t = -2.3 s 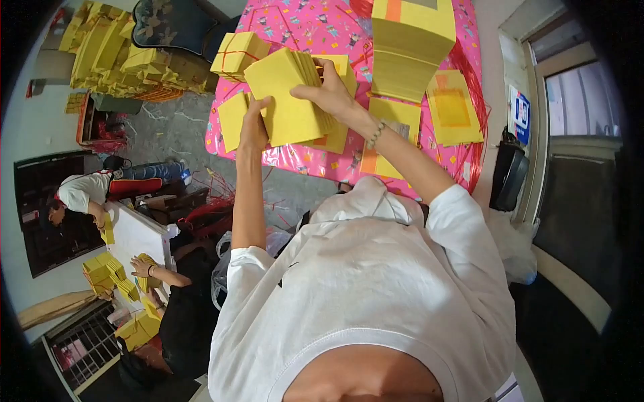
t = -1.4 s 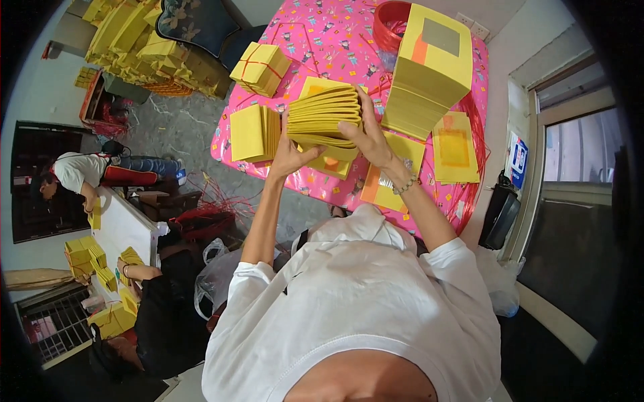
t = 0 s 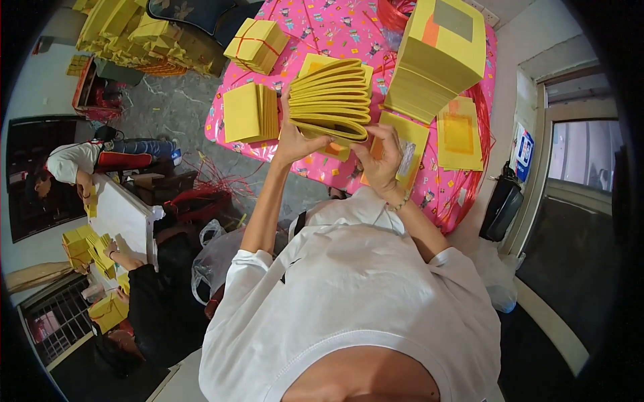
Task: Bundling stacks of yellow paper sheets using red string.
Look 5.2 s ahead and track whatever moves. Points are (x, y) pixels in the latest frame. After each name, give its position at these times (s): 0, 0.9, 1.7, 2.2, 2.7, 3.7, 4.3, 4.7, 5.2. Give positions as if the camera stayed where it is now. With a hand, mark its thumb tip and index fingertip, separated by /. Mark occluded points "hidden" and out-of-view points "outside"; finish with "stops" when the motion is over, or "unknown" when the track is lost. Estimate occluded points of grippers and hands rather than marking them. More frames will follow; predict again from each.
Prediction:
left hand: (334, 139)/(298, 85) (336, 137)/(304, 86) (335, 134)/(325, 105) (334, 133)/(324, 105) (333, 128)/(325, 106) (328, 88)/(313, 85) (304, 80)/(296, 77) (309, 95)/(287, 77) (376, 193)/(385, 177)
right hand: (349, 145)/(368, 129) (349, 140)/(382, 103) (356, 138)/(376, 122) (358, 133)/(373, 118) (356, 129)/(369, 91) (340, 96)/(351, 81) (385, 132)/(389, 121) (400, 192)/(407, 180) (403, 197)/(407, 188)

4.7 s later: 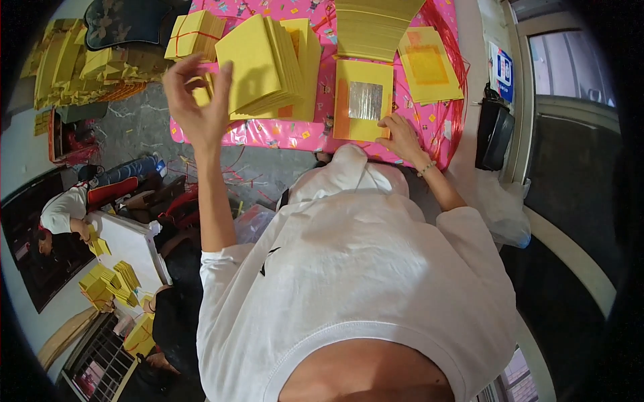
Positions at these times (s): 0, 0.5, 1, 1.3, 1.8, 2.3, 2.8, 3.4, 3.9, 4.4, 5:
yellow paper sheets with silver foil: (363, 100) (364, 101) (363, 100) (363, 99) (369, 95) (380, 87) (391, 82) (394, 86) (383, 80) (377, 81) (349, 81)
left hand: (235, 68)/(209, 60) (353, 145)/(358, 127) (354, 141)/(353, 128) (356, 139)/(355, 128) (353, 116)/(358, 103) (370, 95)/(368, 75) (377, 95)/(368, 65) (383, 87)/(373, 56) (376, 73)/(371, 50) (363, 78)/(353, 52) (332, 74)/(322, 50)
right hand: (379, 139)/(383, 124) (383, 143)/(385, 133) (381, 133)/(387, 131) (380, 132)/(385, 130) (388, 104)/(397, 91) (394, 95)/(389, 73) (398, 96)/(399, 67) (398, 88)/(397, 69) unknown

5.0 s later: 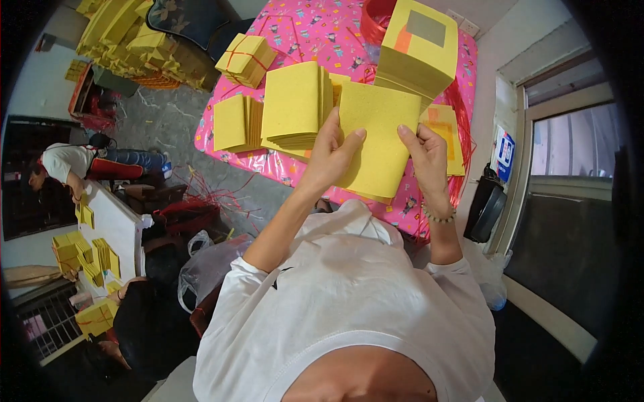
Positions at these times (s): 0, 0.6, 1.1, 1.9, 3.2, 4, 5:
yellow paper sheets with silver foil: (376, 140) (308, 98) (281, 90) (300, 102) (307, 106) stops
stack of folded yellow paper: (236, 124) (236, 124) (236, 124) (236, 124) (233, 126) (249, 131) (241, 160)
left hand: (364, 131)/(360, 109) (295, 88)/(289, 70) (268, 82)/(267, 71) (292, 96)/(281, 91) (245, 116)/(253, 99) (264, 137)/(266, 135) (236, 159)/(238, 150)
right hand: (402, 128)/(393, 126) (335, 112)/(331, 108) (309, 92)/(315, 98) (319, 95)/(331, 94) (315, 114)/(320, 86) stops

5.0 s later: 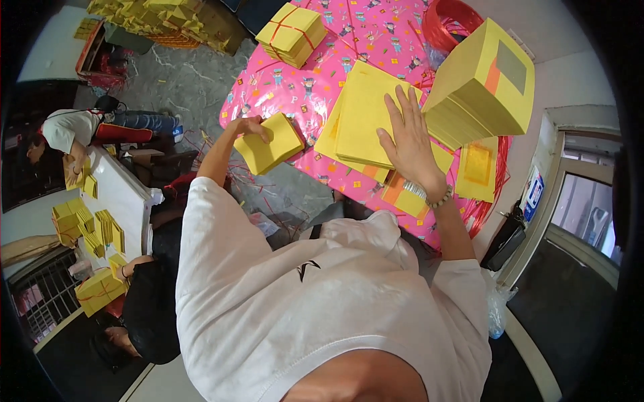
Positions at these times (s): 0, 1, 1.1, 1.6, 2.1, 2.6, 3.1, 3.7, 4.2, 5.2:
stack of folded yellow paper: (269, 143) (289, 113) (320, 113) (354, 104) (361, 105) (362, 100) (359, 97) (358, 96) (361, 93) (353, 86)
left hand: (265, 144)/(265, 131) (265, 101)/(281, 92) (292, 93)/(310, 84) (340, 88)/(346, 85) (353, 89)/(353, 85) (353, 81)/(355, 80) (352, 77)/(356, 78) (352, 79)/(356, 80) (365, 85)/(356, 81) unknown
right hand: (381, 130)/(391, 96) (377, 125)/(386, 93) (377, 126)/(386, 93) (371, 126)/(388, 86) (418, 103)/(410, 86) (391, 93)/(401, 71) (399, 96)/(408, 74) (386, 100)/(395, 71) (380, 99)/(391, 75) (411, 105)/(402, 88)

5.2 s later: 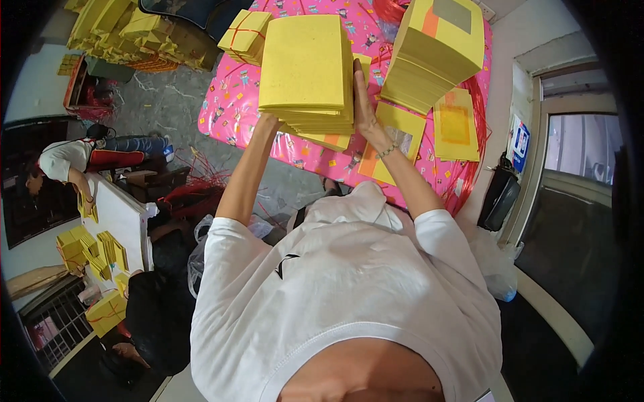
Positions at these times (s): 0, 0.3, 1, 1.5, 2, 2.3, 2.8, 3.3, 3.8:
stack of folded yellow paper: (305, 66) (310, 71) (312, 66) (312, 66) (314, 66) (316, 65) (321, 64) (310, 64) (314, 60)
right hand: (360, 71)/(355, 61) (363, 77)/(355, 61) (364, 70)/(360, 52) (373, 67)/(366, 44) (322, 129)/(363, 71) (320, 125)/(354, 74) (322, 124)/(357, 75) (319, 122)/(364, 60) (322, 120)/(357, 61)

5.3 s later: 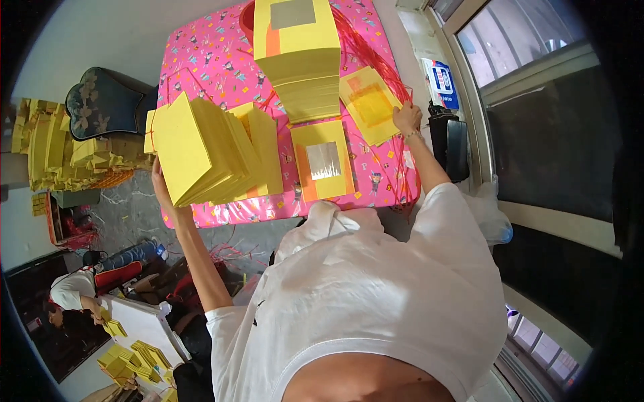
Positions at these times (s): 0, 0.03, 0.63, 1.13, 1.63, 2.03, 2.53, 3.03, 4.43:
stack of folded yellow paper: (240, 161) (240, 161) (240, 161) (240, 161) (240, 161) (240, 161) (240, 161) (240, 161) (242, 188)
stack of folded yellow paper: (191, 150) (191, 150) (191, 150) (191, 150) (191, 150) (191, 150) (191, 150) (191, 150) (209, 149)
length of red string: (411, 98) (411, 98) (396, 81) (293, 188) (257, 137) (286, 64) (178, 59) (216, 126) (244, 130)
left hand: (155, 172)/(160, 153) (157, 175)/(161, 157) (156, 256)/(148, 244) (246, 189)/(284, 185) (273, 116)/(290, 116) (245, 27)/(273, 29) (101, 86)/(114, 73) (156, 162)/(162, 154) (192, 160)/(199, 156)
right hand: (395, 109)/(407, 104) (396, 109)/(408, 105) (397, 89)/(395, 82) (314, 230)/(300, 235) (305, 213)/(296, 201) (304, 74)/(277, 63) (221, 44)/(215, 57) (249, 106)/(250, 117) (248, 128)/(250, 134)

